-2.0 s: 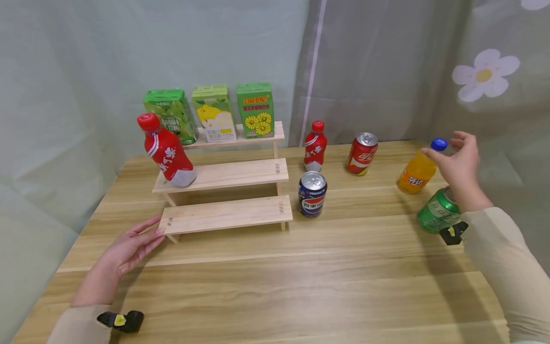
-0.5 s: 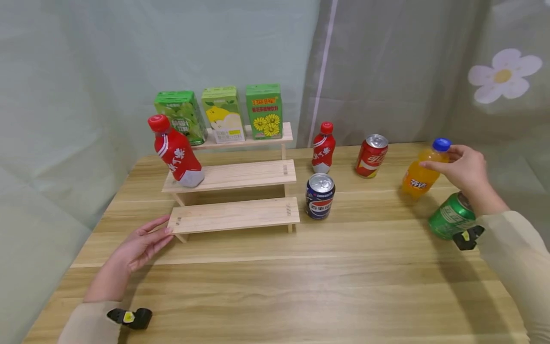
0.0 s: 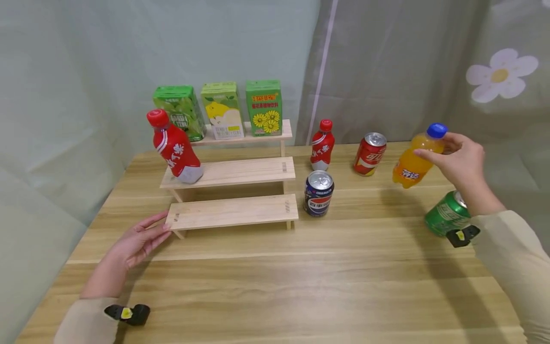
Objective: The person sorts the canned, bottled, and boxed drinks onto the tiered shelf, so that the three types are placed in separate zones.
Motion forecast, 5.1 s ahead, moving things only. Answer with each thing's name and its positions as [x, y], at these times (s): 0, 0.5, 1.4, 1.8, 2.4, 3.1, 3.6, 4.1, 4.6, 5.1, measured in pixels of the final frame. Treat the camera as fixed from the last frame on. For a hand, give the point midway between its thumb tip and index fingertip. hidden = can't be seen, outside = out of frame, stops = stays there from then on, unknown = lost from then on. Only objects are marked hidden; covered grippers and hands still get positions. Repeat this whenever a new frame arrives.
orange Fanta bottle with blue cap: [418, 158] [393, 153] [309, 139] [278, 139] [241, 140] [222, 147] stops
right hand: [419, 142] [395, 137] [302, 123] [267, 120] [225, 122] [205, 128] [203, 127] [217, 119] [268, 107] [312, 114]

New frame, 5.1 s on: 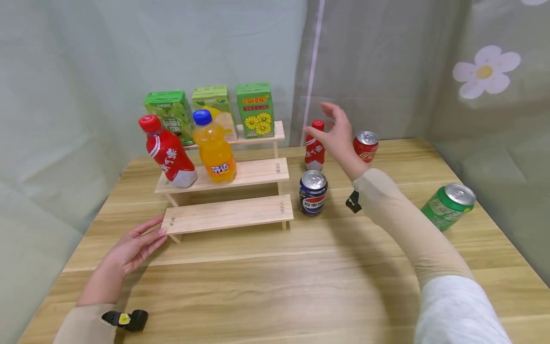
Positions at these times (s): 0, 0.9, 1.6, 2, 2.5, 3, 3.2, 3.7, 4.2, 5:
red and white bottle with red cap: [315, 148] [315, 147] [315, 147] [317, 148] [325, 137] [321, 127] [317, 125] [293, 131] [269, 142] [256, 145]
right hand: [303, 115] [309, 140] [307, 140] [310, 141] [318, 129] [316, 116] [311, 114] [288, 122] [261, 133] [247, 136]

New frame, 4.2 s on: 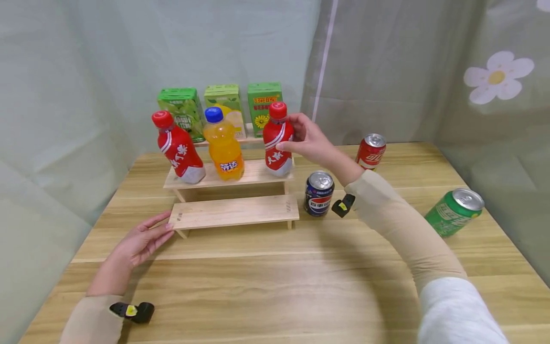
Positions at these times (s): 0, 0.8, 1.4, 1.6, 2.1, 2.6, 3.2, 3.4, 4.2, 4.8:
red and white bottle with red cap: [278, 141] [266, 144] stops
blue Pepsi can: [319, 193] [319, 193] [319, 193] [319, 193] [319, 193] [319, 193] [319, 194] [319, 194] [326, 202] [310, 227]
right hand: [271, 133] [257, 134] [258, 133] [261, 133] [287, 138] [304, 161] [311, 185] [311, 187] [316, 197] [299, 222]

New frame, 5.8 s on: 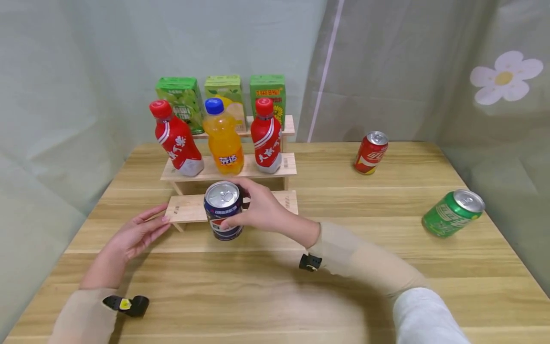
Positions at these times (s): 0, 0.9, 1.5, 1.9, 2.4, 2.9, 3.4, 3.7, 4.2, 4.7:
blue Pepsi can: [224, 210] [185, 192] stops
right hand: [211, 203] [174, 184] [172, 184] [173, 184] [213, 177] [289, 150] [347, 128] [364, 133] [372, 138] [372, 141]

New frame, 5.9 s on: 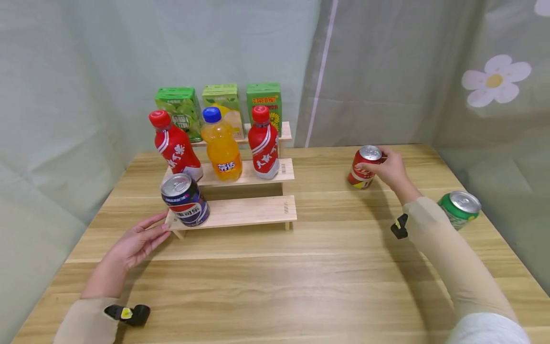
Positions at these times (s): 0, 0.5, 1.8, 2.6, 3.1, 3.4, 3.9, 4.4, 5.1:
red Coca-Cola can: [365, 167] [365, 171] [332, 190] [272, 195] [242, 199] [236, 196] [227, 196] stops
right hand: [358, 156] [358, 162] [322, 180] [260, 186] [228, 189] [220, 186] [211, 187] [210, 189] [265, 184]

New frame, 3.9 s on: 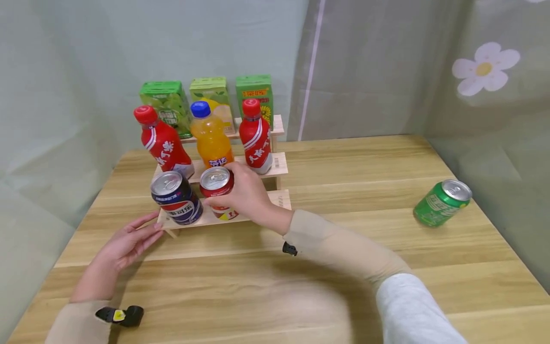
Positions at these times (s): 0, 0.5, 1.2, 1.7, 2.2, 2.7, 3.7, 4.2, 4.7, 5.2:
green Sprite can: [442, 203] [442, 203] [442, 203] [442, 203] [442, 203] [442, 203] [442, 206] [426, 201] [406, 193] [355, 176]
right hand: [203, 185] [202, 187] [258, 179] [325, 176] [389, 179] [438, 183] [440, 194] [422, 189] [396, 179] [343, 164]

